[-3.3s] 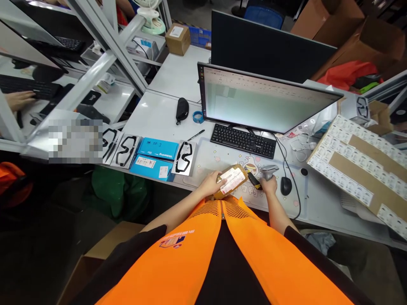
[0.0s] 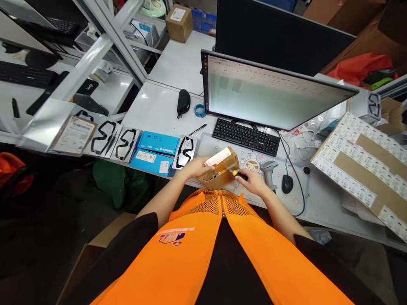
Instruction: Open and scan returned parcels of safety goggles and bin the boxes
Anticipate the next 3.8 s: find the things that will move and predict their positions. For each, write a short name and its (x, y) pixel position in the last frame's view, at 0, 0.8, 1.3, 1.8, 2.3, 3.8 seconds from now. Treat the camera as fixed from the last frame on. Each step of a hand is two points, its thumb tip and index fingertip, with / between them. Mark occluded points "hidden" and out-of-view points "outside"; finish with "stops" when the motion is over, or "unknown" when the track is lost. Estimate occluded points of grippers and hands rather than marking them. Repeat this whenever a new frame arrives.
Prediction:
taped brown cardboard parcel: (220, 168) (223, 172) (222, 172) (220, 167) (226, 170) (231, 180)
yellow and black utility knife: (240, 175) (243, 177) (248, 173) (246, 165) (248, 172) (248, 172)
left hand: (214, 168)/(215, 161) (219, 173)/(219, 173) (210, 174)/(208, 175) (210, 171)/(214, 154) (215, 176)/(215, 159) (233, 179)/(237, 169)
right hand: (237, 177)/(235, 173) (241, 179)/(244, 176) (254, 175)/(256, 174) (246, 168)/(249, 163) (217, 180)/(217, 178) (223, 180)/(227, 189)

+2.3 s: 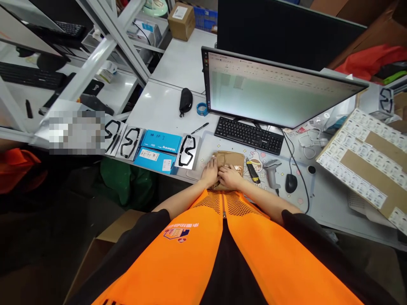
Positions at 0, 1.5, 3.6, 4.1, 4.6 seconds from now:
taped brown cardboard parcel: (228, 169) (232, 178) hidden hidden hidden
black zippered goggle case: hidden (233, 167) (273, 211) (243, 197) (212, 188)
left hand: (217, 174)/(216, 158) (235, 178)/(239, 168) (287, 215)/(271, 196) (248, 184)/(246, 186) (207, 176)/(214, 177)
right hand: (219, 179)/(218, 177) (224, 178)/(229, 187) outside/(372, 304) (334, 248)/(330, 236) (283, 195)/(286, 190)

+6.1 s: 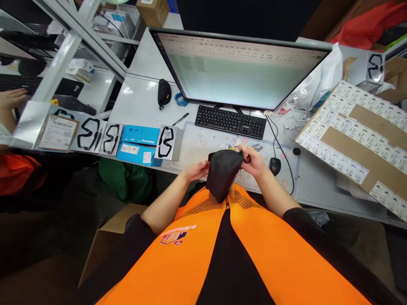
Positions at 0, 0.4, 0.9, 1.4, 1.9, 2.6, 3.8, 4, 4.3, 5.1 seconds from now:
black zippered goggle case: (224, 173) (209, 152) (208, 148) (214, 147) (218, 173) (207, 167) (189, 155) stops
grey drawstring pouch: hidden hidden hidden hidden hidden (213, 159) (230, 156) (226, 158) (221, 159) (220, 167)
left hand: (209, 165)/(222, 158) (190, 140)/(214, 141) (191, 138)/(207, 139) (218, 151)/(197, 134) (222, 182)/(225, 164) (206, 164)/(206, 158) (215, 160)/(213, 152) (222, 168)/(220, 164) (216, 162)/(215, 169) (219, 171)/(217, 175)
right hand: (240, 146)/(246, 156) (233, 148)/(236, 155) (221, 168)/(227, 174) (223, 169)/(230, 175) (229, 152)/(235, 160) (212, 164)/(214, 157) (234, 151)/(234, 161) (233, 150)/(233, 161) (222, 161)/(227, 164) (226, 170)/(226, 171)

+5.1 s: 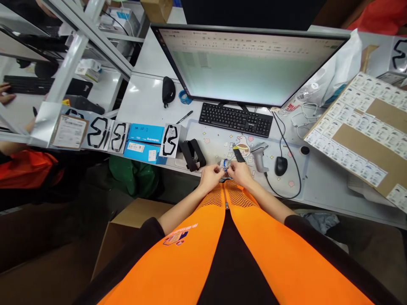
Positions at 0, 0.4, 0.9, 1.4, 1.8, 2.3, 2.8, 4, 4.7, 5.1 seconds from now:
grey drawstring pouch: (223, 166) (223, 168) (223, 169) (223, 162) (222, 170) (221, 168) (214, 153) (207, 151) stops
pink mirrored goggles: hidden hidden hidden hidden hidden (227, 166) (259, 151) (257, 195) (394, 266) outside
left hand: (222, 170)/(220, 173) (222, 169)/(222, 171) (217, 175)/(216, 174) (212, 168)/(212, 167) (220, 165)/(219, 169) (222, 172)/(217, 160) (213, 156)/(212, 152) (243, 207)/(242, 204) (313, 244)/(307, 239) (329, 250)/(346, 260)
right hand: (229, 168)/(230, 170) (226, 169)/(224, 168) (235, 167)/(235, 167) (237, 164)/(235, 161) (225, 171)/(223, 171) (226, 163)/(226, 165) (276, 148)/(278, 154) (267, 204)/(263, 211) outside/(395, 288) outside

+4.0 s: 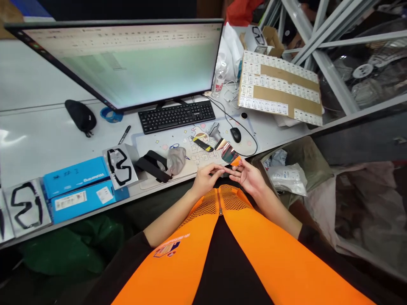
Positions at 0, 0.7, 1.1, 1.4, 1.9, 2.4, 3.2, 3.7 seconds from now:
pink mirrored goggles: (230, 156) (313, 148) (326, 139) (322, 129) (309, 112) (304, 103) (302, 99) (301, 100)
left hand: (225, 170)/(224, 171) (280, 169)/(276, 169) (290, 169)/(300, 168) (292, 131)/(288, 135) (296, 111)/(306, 101) (293, 101)/(293, 98) (299, 99)/(295, 94) (296, 100)/(291, 95)
right hand: (239, 158)/(239, 164) (323, 153)/(319, 159) (339, 143)/(332, 149) (337, 130)/(331, 137) (323, 111)/(317, 121) (319, 102)/(309, 106) (310, 101)/(303, 102) (308, 100)/(303, 101)

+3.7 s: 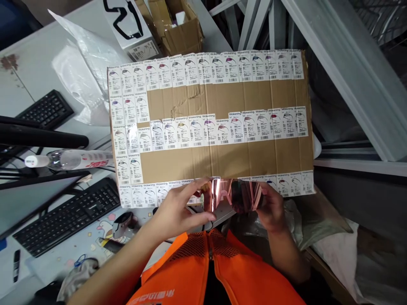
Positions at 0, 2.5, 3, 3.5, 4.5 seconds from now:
grey barcode scanner: (125, 225) (125, 225) (125, 225) (125, 225) (114, 251)
pink mirrored goggles: (234, 196) (225, 274) (165, 261) (146, 276) outside
left hand: (215, 216)/(212, 182) outside/(186, 249) (158, 284)/(144, 258) (139, 298)/(127, 280) outside

